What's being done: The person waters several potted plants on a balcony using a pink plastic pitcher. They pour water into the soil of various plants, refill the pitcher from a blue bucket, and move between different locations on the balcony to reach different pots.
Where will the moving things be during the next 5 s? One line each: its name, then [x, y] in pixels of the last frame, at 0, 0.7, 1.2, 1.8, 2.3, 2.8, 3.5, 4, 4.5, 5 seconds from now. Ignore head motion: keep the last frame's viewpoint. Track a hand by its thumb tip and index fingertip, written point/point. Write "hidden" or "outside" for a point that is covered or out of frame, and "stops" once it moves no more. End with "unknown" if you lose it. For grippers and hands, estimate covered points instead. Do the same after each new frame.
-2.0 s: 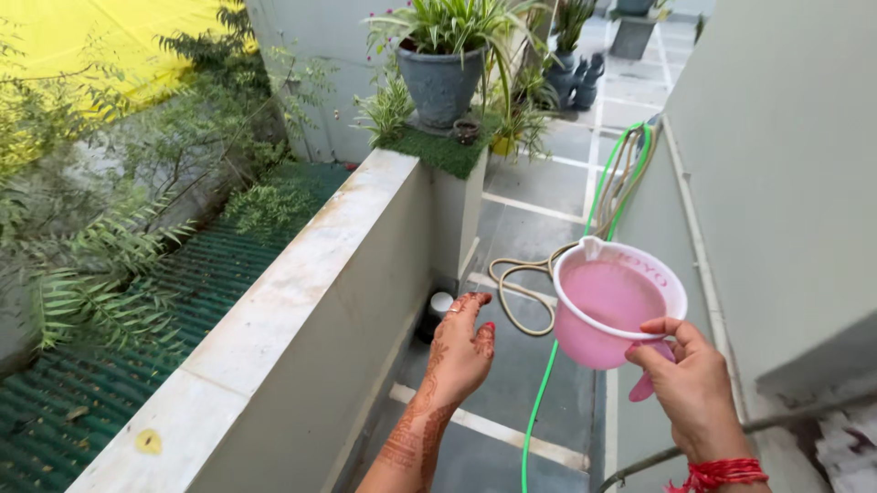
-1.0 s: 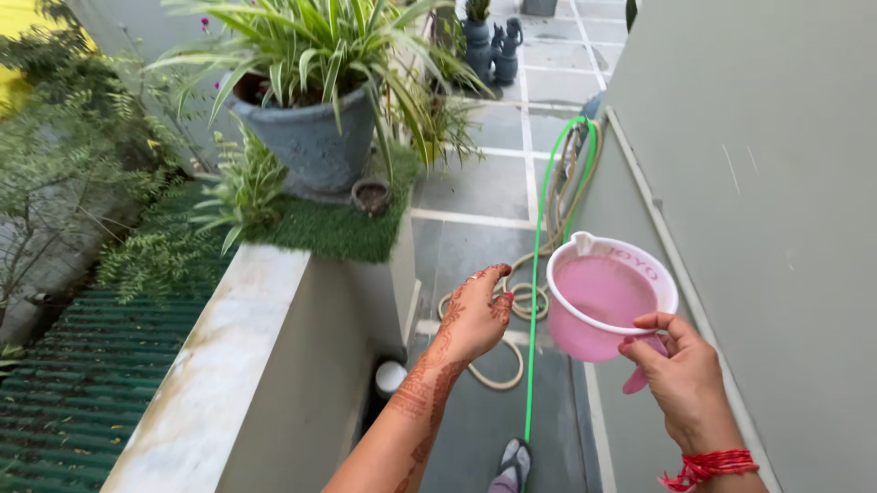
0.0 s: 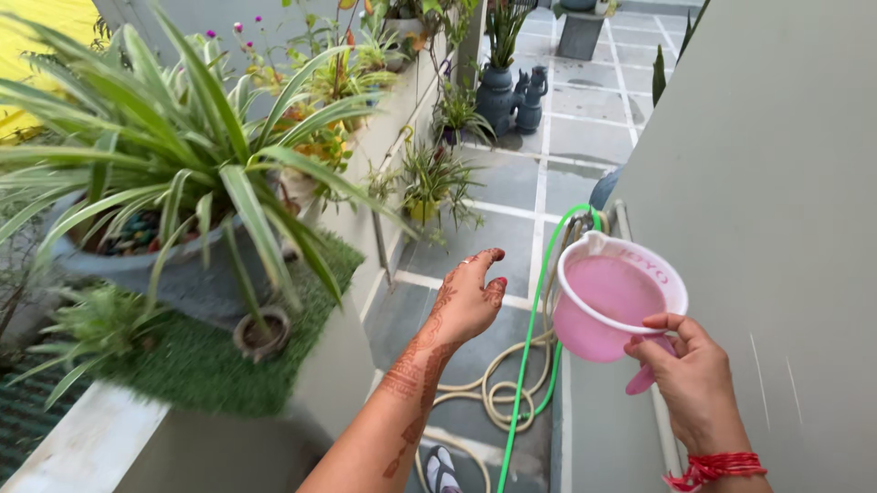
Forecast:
pink plastic pitcher: [617, 300] [585, 160] [563, 132] [546, 83] [562, 62] [579, 31] [614, 12] [637, 5] [650, 3] [682, 0]
left hand: [499, 281]/[499, 251] [496, 149]/[495, 132] [503, 124]/[501, 110] [515, 73]/[513, 63] [532, 56]/[532, 48] [531, 27]/[532, 21] [576, 7]/[577, 3] outside outside outside
right hand: [637, 341]/[643, 322] [592, 184]/[599, 173] [567, 150]/[574, 142] [551, 95]/[555, 89] [566, 72]/[571, 69] [580, 40]/[587, 39] [615, 19]/[621, 19] [636, 11]/[642, 10] [651, 8]/[656, 8] [684, 7]/[688, 6]

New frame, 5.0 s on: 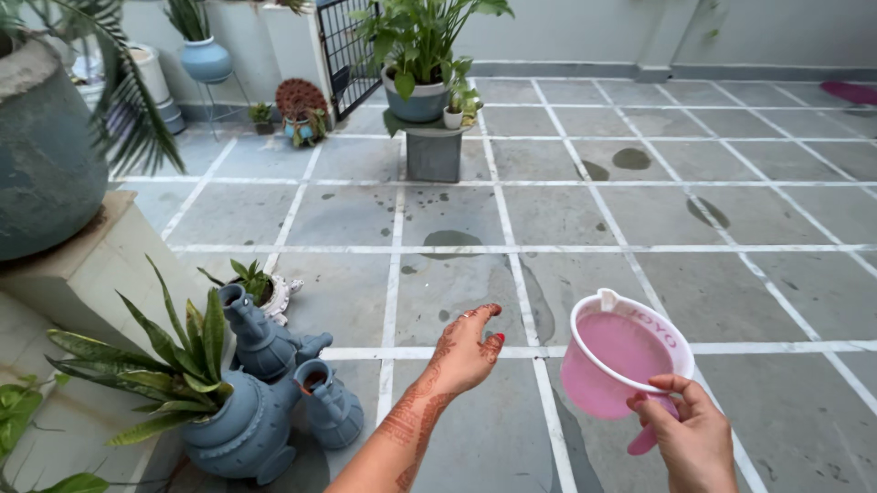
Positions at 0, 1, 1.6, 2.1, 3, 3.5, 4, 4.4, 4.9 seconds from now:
pink plastic pitcher: [623, 356] [528, 163] [506, 104] [464, 83] [380, 50] [324, 44] [269, 36] [230, 21] [207, 19]
left hand: [494, 337]/[495, 307] [469, 160]/[467, 150] [462, 108]/[454, 101] [415, 86]/[406, 84] [346, 60]/[337, 58] [296, 57]/[288, 55] [238, 50]/[228, 49] [202, 37]/[191, 35] [185, 39]/[174, 38]
right hand: [641, 402]/[648, 383] [540, 176]/[544, 172] [519, 112]/[520, 109] [473, 93]/[475, 90] [394, 55]/[393, 52] [338, 48]/[337, 46] [283, 38]/[281, 36] [246, 24]/[242, 22] [222, 21]/[218, 19]

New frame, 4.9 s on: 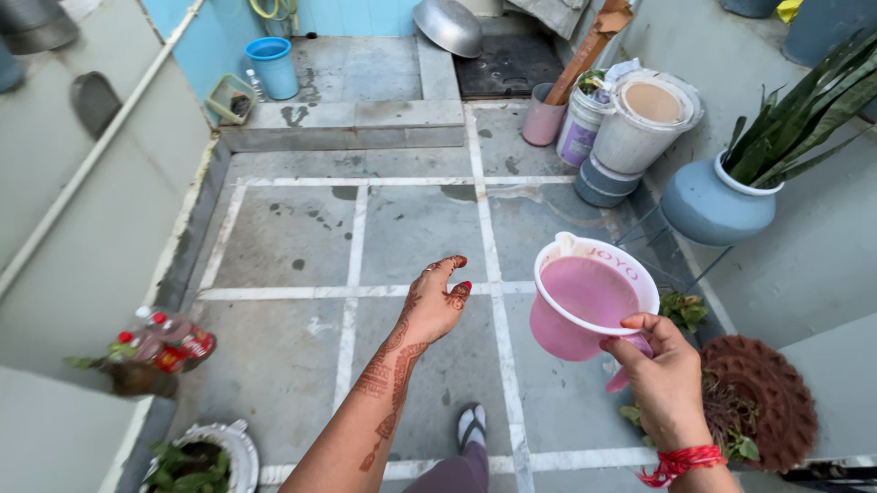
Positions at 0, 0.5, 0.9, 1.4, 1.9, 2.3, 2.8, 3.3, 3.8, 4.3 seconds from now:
pink plastic pitcher: [591, 299] [597, 164] [605, 111] [572, 87] [567, 51] [560, 38] [494, 17] outside outside outside
left hand: [463, 287]/[461, 260] [498, 174]/[493, 159] [500, 120]/[493, 106] [472, 97]/[461, 87] [479, 76]/[466, 70] [483, 63]/[468, 59] [422, 41]/[410, 39] outside outside outside
right hand: [610, 341]/[621, 324] [616, 189]/[622, 177] [624, 132]/[629, 122] [595, 104]/[596, 94] [591, 65]/[588, 55] [583, 48]/[579, 39] [514, 23]/[512, 16] outside outside outside

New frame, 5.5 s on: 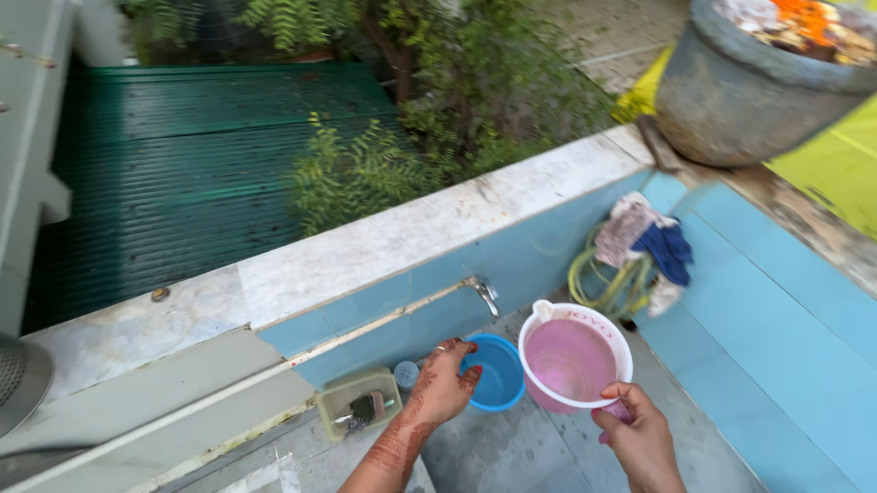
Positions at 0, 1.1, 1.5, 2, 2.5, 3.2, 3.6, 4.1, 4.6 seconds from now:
pink plastic pitcher: [573, 359] [582, 339] [557, 365] [512, 380] [498, 364] [496, 377] [508, 388] [522, 417] [468, 420]
blue plastic bucket: [492, 373] [492, 373] [492, 373] [492, 373] [492, 373] [501, 372] [510, 391] [510, 417] [456, 416]
left hand: [476, 372]/[474, 350] [526, 364]/[511, 349] [519, 380]/[505, 369] [497, 408]/[485, 403] [485, 413]/[475, 409] [473, 382]/[462, 389] [471, 382]/[467, 397] [479, 423]/[470, 448] outside
right hand: [597, 413]/[600, 398] [599, 358]/[595, 347] [580, 380]/[580, 378] [533, 385]/[531, 386] [508, 382]/[505, 382] [510, 343]/[524, 344] [530, 362]/[535, 370] [541, 382]/[541, 391] [484, 348]/[485, 350]

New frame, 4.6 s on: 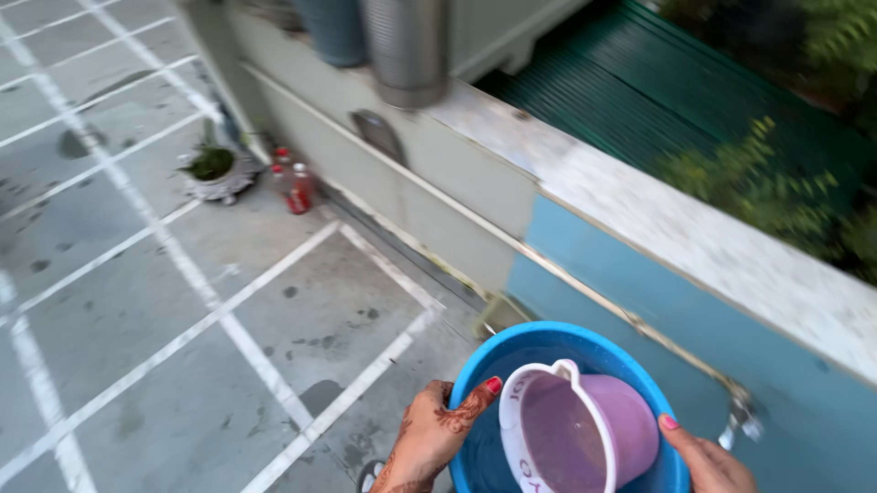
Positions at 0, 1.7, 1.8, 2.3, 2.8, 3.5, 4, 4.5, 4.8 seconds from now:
pink plastic pitcher: [577, 431] [98, 393] [145, 416] outside outside outside outside outside outside
blue plastic bucket: [569, 420] [38, 406] [113, 425] outside outside outside outside outside outside
left hand: [494, 387]/[462, 403] outside outside outside outside outside outside outside outside

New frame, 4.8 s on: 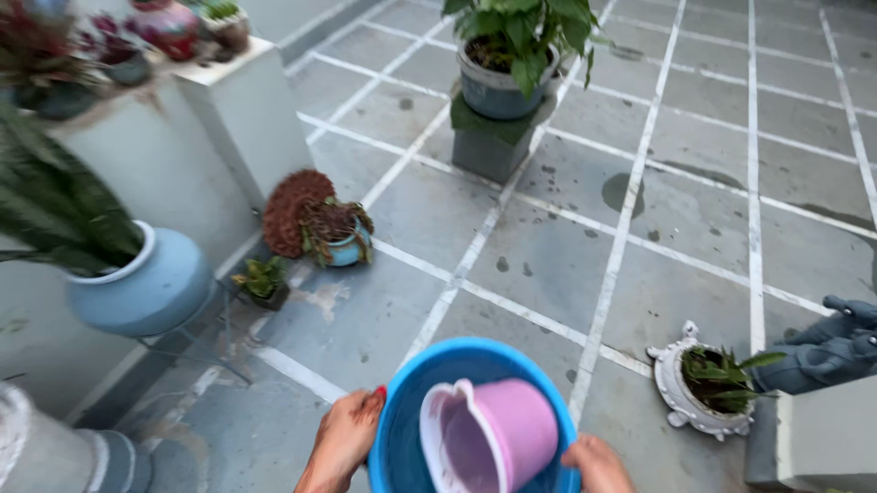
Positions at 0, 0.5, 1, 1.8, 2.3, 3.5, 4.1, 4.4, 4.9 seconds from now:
pink plastic pitcher: [486, 433] [572, 288] [626, 205] [708, 127] [741, 101] [837, 106] [871, 169] [862, 214] [861, 243]
blue plastic bucket: [474, 427] [567, 282] [626, 202] [710, 125] [745, 100] [848, 111] outside [869, 221] [865, 248]
left hand: [383, 389]/[381, 415] [509, 216]/[506, 245] [588, 142]/[573, 163] [694, 62]/[677, 80] [745, 39]/[728, 52] [860, 72]/[846, 79] outside outside outside
right hand: [573, 445]/[568, 444] [641, 322]/[631, 324] [682, 250]/[683, 251] [750, 176]/[747, 177] [773, 153]/[766, 158] [842, 143]/[839, 153] [858, 202]/[853, 212] [845, 247]/[839, 252] [859, 268]/[847, 274]

